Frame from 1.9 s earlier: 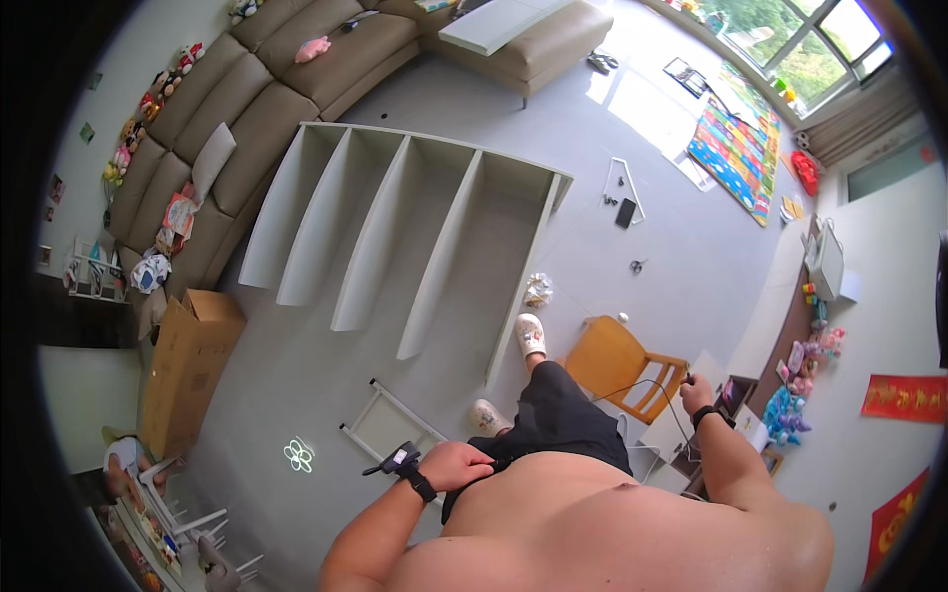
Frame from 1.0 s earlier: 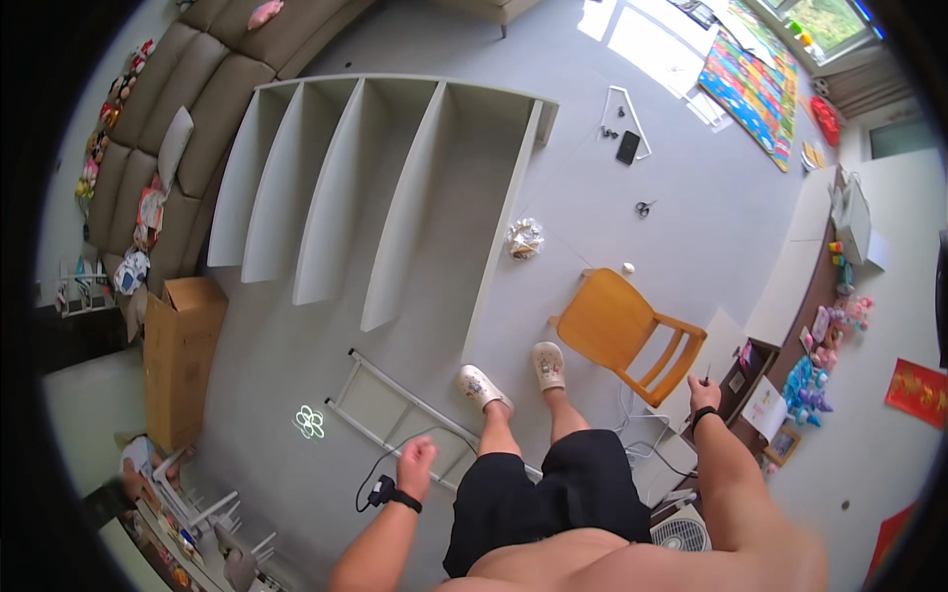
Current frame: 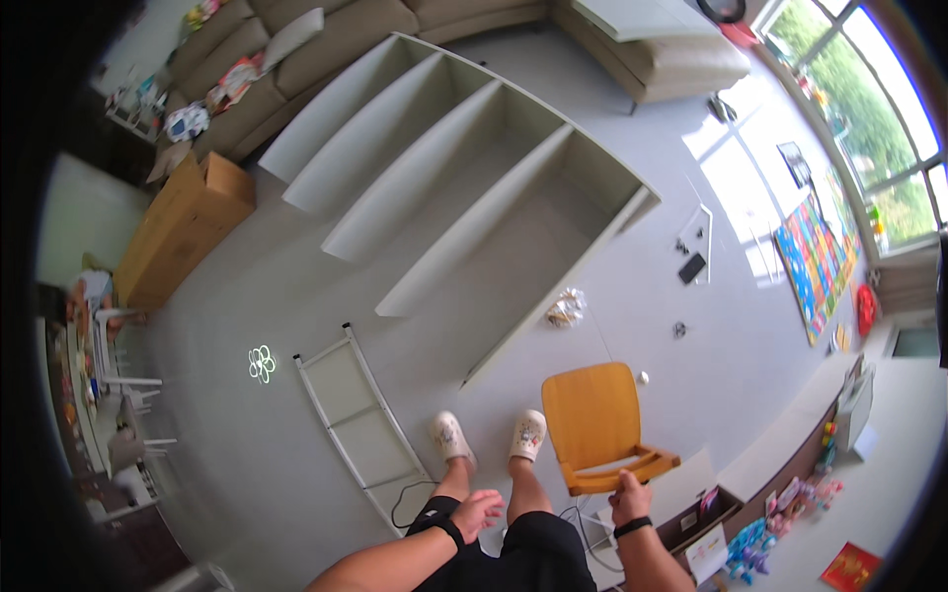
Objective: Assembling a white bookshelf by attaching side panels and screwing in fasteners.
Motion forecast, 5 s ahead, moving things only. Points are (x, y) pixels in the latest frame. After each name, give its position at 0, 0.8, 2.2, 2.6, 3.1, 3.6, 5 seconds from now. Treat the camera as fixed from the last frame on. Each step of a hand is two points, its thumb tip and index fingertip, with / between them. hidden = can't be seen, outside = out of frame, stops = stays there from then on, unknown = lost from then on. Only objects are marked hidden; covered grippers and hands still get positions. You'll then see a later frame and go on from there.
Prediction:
small wooden chair: (595, 423) (470, 496) (350, 429) (337, 433) (324, 445) (312, 426) (310, 401)
small black-handled screwdriver: hidden hidden (469, 451) (526, 430) (526, 423) (444, 353) hidden
left hand: (504, 496)/(506, 498) (472, 550)/(486, 542) (353, 495)/(365, 486) (333, 499)/(344, 490) (317, 499)/(324, 492) (306, 491)/(315, 484) (301, 472)/(311, 464)
right hand: (621, 476)/(624, 482) (512, 545)/(513, 554) (455, 442)/(451, 455) (508, 431)/(512, 434) (507, 419)/(513, 426) (426, 348)/(435, 344) (479, 319)/(484, 319)

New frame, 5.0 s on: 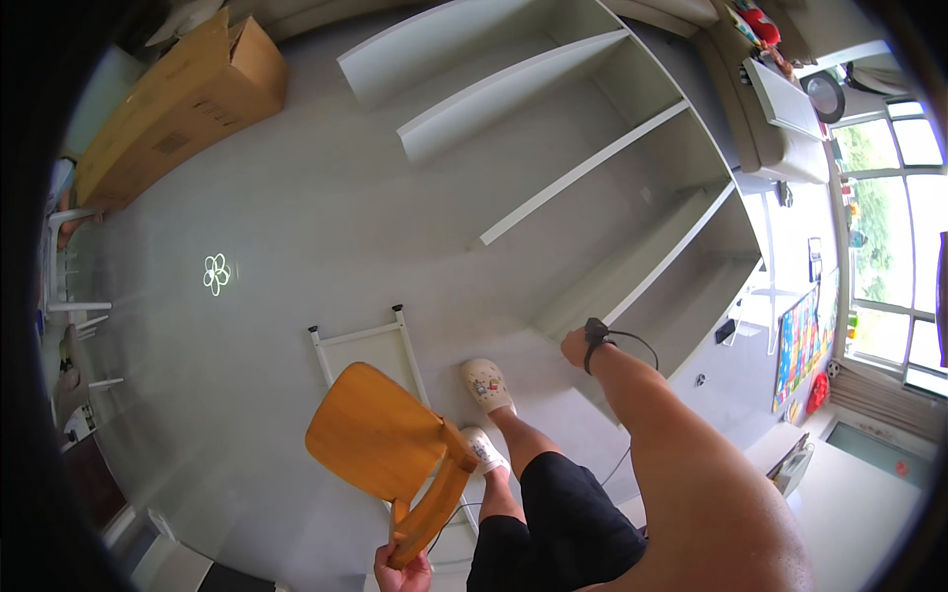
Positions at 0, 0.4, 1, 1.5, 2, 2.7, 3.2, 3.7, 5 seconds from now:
small wooden chair: (385, 444) (394, 433) (400, 431) (371, 407) (316, 350) (331, 395) (351, 492) (376, 504) (524, 505)
white bookshelf frame: (592, 173) (604, 179) (606, 164) (584, 109) (546, 107) (547, 149) (551, 207) (548, 223) (592, 248)
small black-handled screwdriver: hidden hidden hidden (465, 153) hidden hidden hidden hidden (616, 549)
left hand: (388, 539)/(398, 526) (388, 533)/(401, 517) (406, 527)/(413, 517) (386, 508)/(399, 489) (386, 481)/(392, 481) (384, 518)/(398, 497) (419, 585)/(429, 564) (443, 591)/(450, 570) (512, 562)/(511, 552)
right hand: (585, 345)/(586, 343) (634, 338)/(635, 336) (620, 333)/(624, 329) (455, 143)/(446, 127) (384, 83)/(379, 80) (355, 170)/(357, 170) (349, 287)/(348, 284) (338, 330)/(340, 322) (612, 545)/(602, 553)

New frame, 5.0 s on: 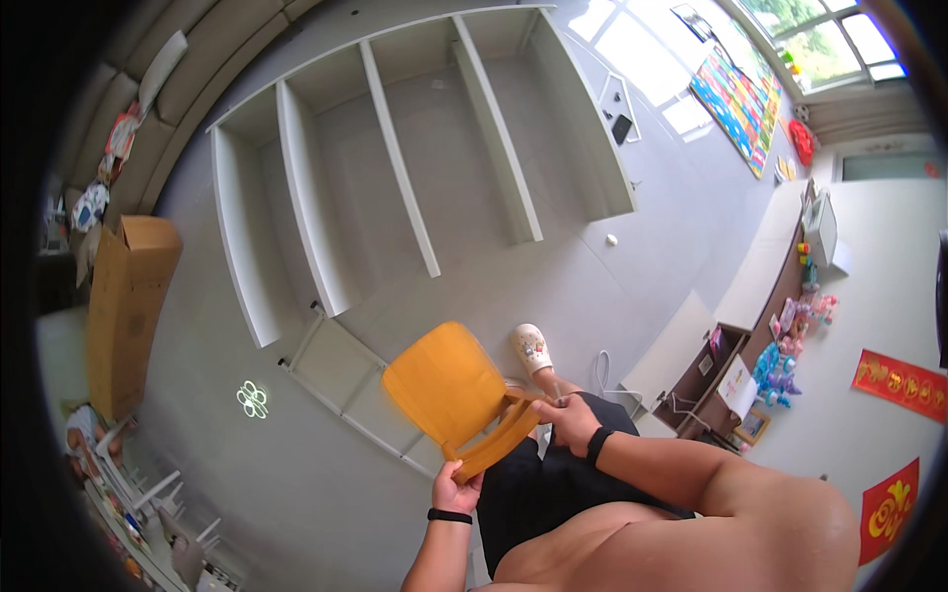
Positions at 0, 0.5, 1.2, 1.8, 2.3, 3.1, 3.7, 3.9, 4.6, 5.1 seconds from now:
small wooden chair: (452, 394) (519, 346) (577, 362) (527, 308) stops
white bookshelf frame: (407, 163) (407, 163) (407, 163) (407, 163) (407, 163) (407, 163) (407, 163) (410, 157) (385, 149) (373, 132)
small black-handled screwdriver: (555, 400) hidden hidden hidden (671, 296) (665, 184) (643, 189) (641, 193) (585, 158) (570, 123)
left hand: (460, 454)/(463, 445) (507, 404)/(516, 404) (414, 469)/(412, 464) (406, 505)/(413, 503) (493, 471)/(491, 483) (370, 353)/(375, 350) (425, 289)/(388, 270) (439, 281)/(405, 260) (391, 267)/(383, 259) (395, 245)/(386, 239)
right hand: (539, 395)/(546, 410) (572, 394)/(573, 396) (628, 413)/(631, 415) (759, 408)/(761, 417) (663, 309)/(668, 295) (648, 187)/(656, 183) (630, 187)/(639, 184) (626, 182)/(636, 180) (582, 157)/(588, 157) (571, 131)/(578, 129)

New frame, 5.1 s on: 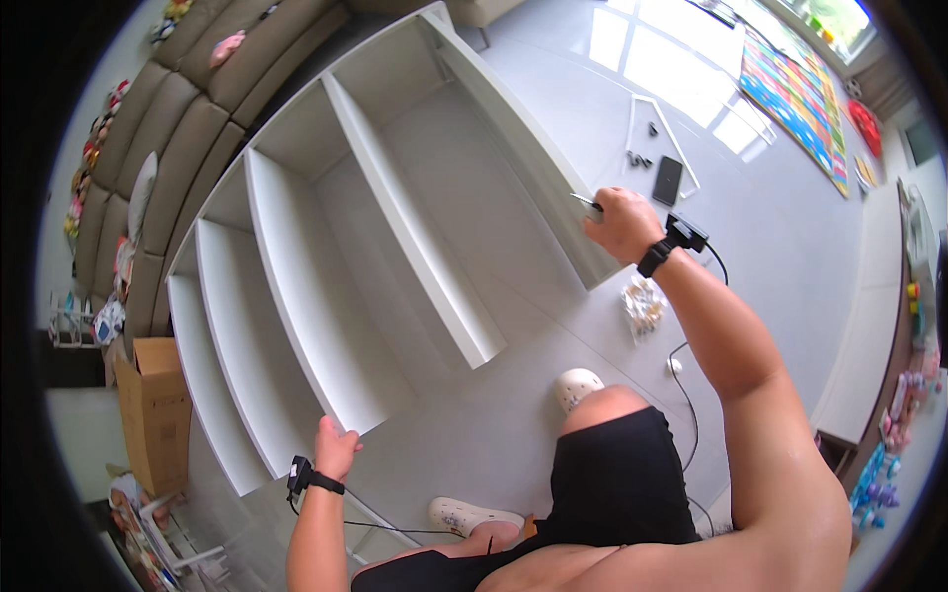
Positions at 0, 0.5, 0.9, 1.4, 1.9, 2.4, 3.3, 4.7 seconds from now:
white bookshelf frame: (326, 259) (313, 278) (315, 279) (280, 310) stops
white side panel with metal frame: (267, 533) (267, 533) (267, 533) (267, 533) (267, 533) (267, 533) (421, 540) (379, 579)
small black-handled screwdriver: (592, 204) (571, 169) (569, 139) (534, 168) (478, 219) (395, 303) (287, 408) (373, 424)
left hand: (356, 426)/(348, 415) (360, 400)/(347, 393) (364, 385)/(351, 383) (343, 531)/(342, 530) (443, 548)/(437, 557) (457, 589)/outside (445, 591)/outside outside
right hand: (595, 220)/(609, 212) (572, 173)/(583, 164) (564, 153)/(579, 144) (576, 134)/(587, 133) (430, 277)/(448, 265) (378, 310)/(394, 297) (292, 409)/(299, 402) (362, 424)/(371, 418)

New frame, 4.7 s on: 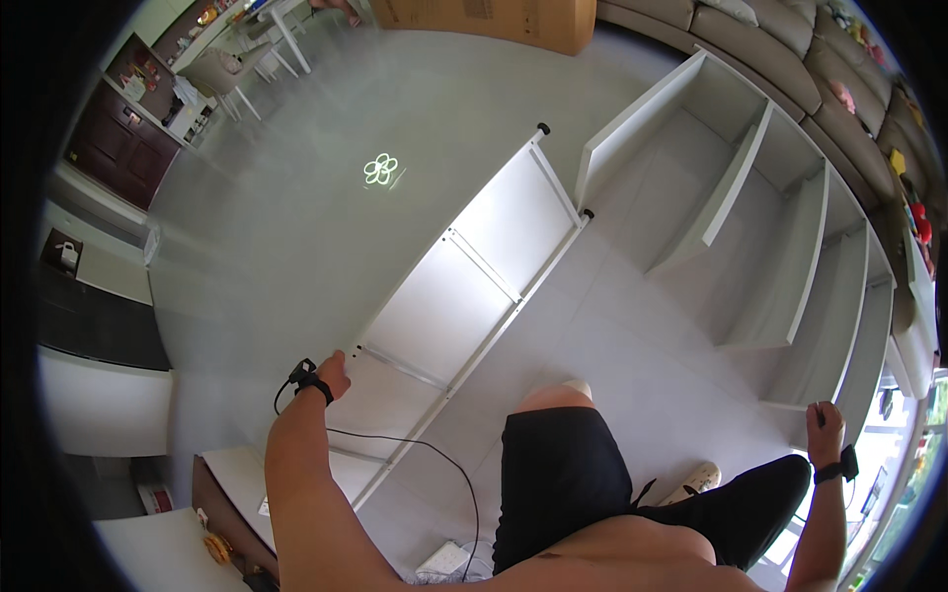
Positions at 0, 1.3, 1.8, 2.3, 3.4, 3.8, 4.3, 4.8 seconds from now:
white side panel with metal frame: (422, 326) (370, 368) (392, 397) (423, 380) (445, 364) (452, 365) (444, 398) (435, 413)
small black-handled screwdriver: (819, 414) (811, 360) (803, 448) (756, 506) (575, 398) (457, 391) (455, 381) (452, 377)
left hand: (341, 376)/(340, 361) (310, 348)/(310, 336) (332, 381)/(330, 369) (391, 387)/(383, 377) (434, 381)/(420, 372) (445, 389)/(435, 384) (422, 476)/(400, 441) (400, 531)/(392, 515)
right hand: (815, 405)/(818, 411) (805, 357)/(805, 355) (790, 443)/(792, 439) (742, 502)/(743, 497) (539, 410)/(534, 391) (435, 394)/(436, 382) (434, 379)/(431, 374) (435, 379)/(435, 369)

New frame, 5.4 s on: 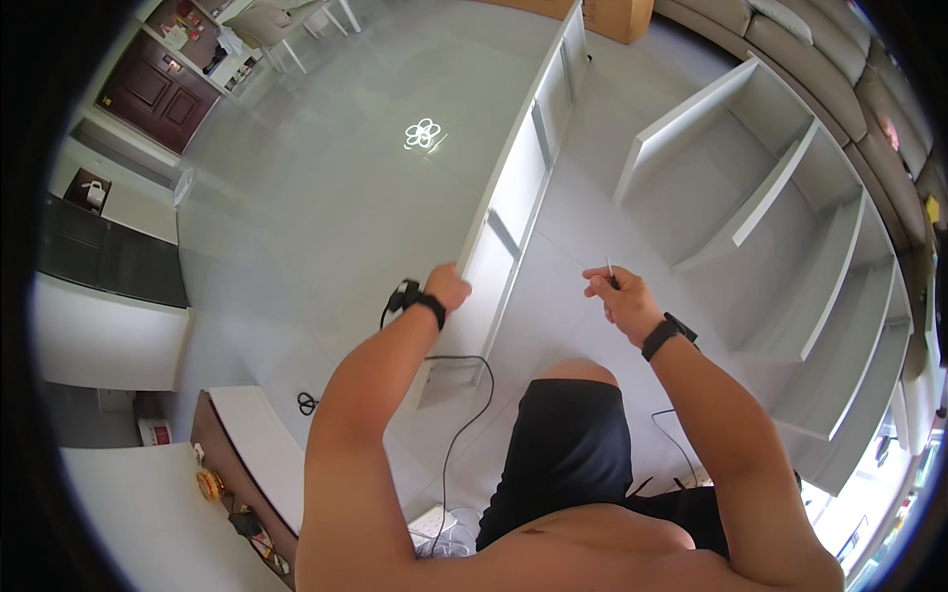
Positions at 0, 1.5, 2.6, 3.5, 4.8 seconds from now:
white side panel with metal frame: (504, 222) (560, 154) (628, 145) (687, 219) (791, 367)
small black-handled screwdriver: (613, 278) (496, 337) (636, 306) (711, 446) (847, 467)
left hand: (473, 266)/(472, 259) (549, 206)/(529, 199) (643, 225)/(634, 214) (669, 175)/(652, 182) (776, 326)/(768, 326)
right hand: (601, 275)/(593, 275) (508, 336)/(498, 326) (657, 325)/(663, 329) (722, 448)/(727, 449) (836, 472)/(837, 470)

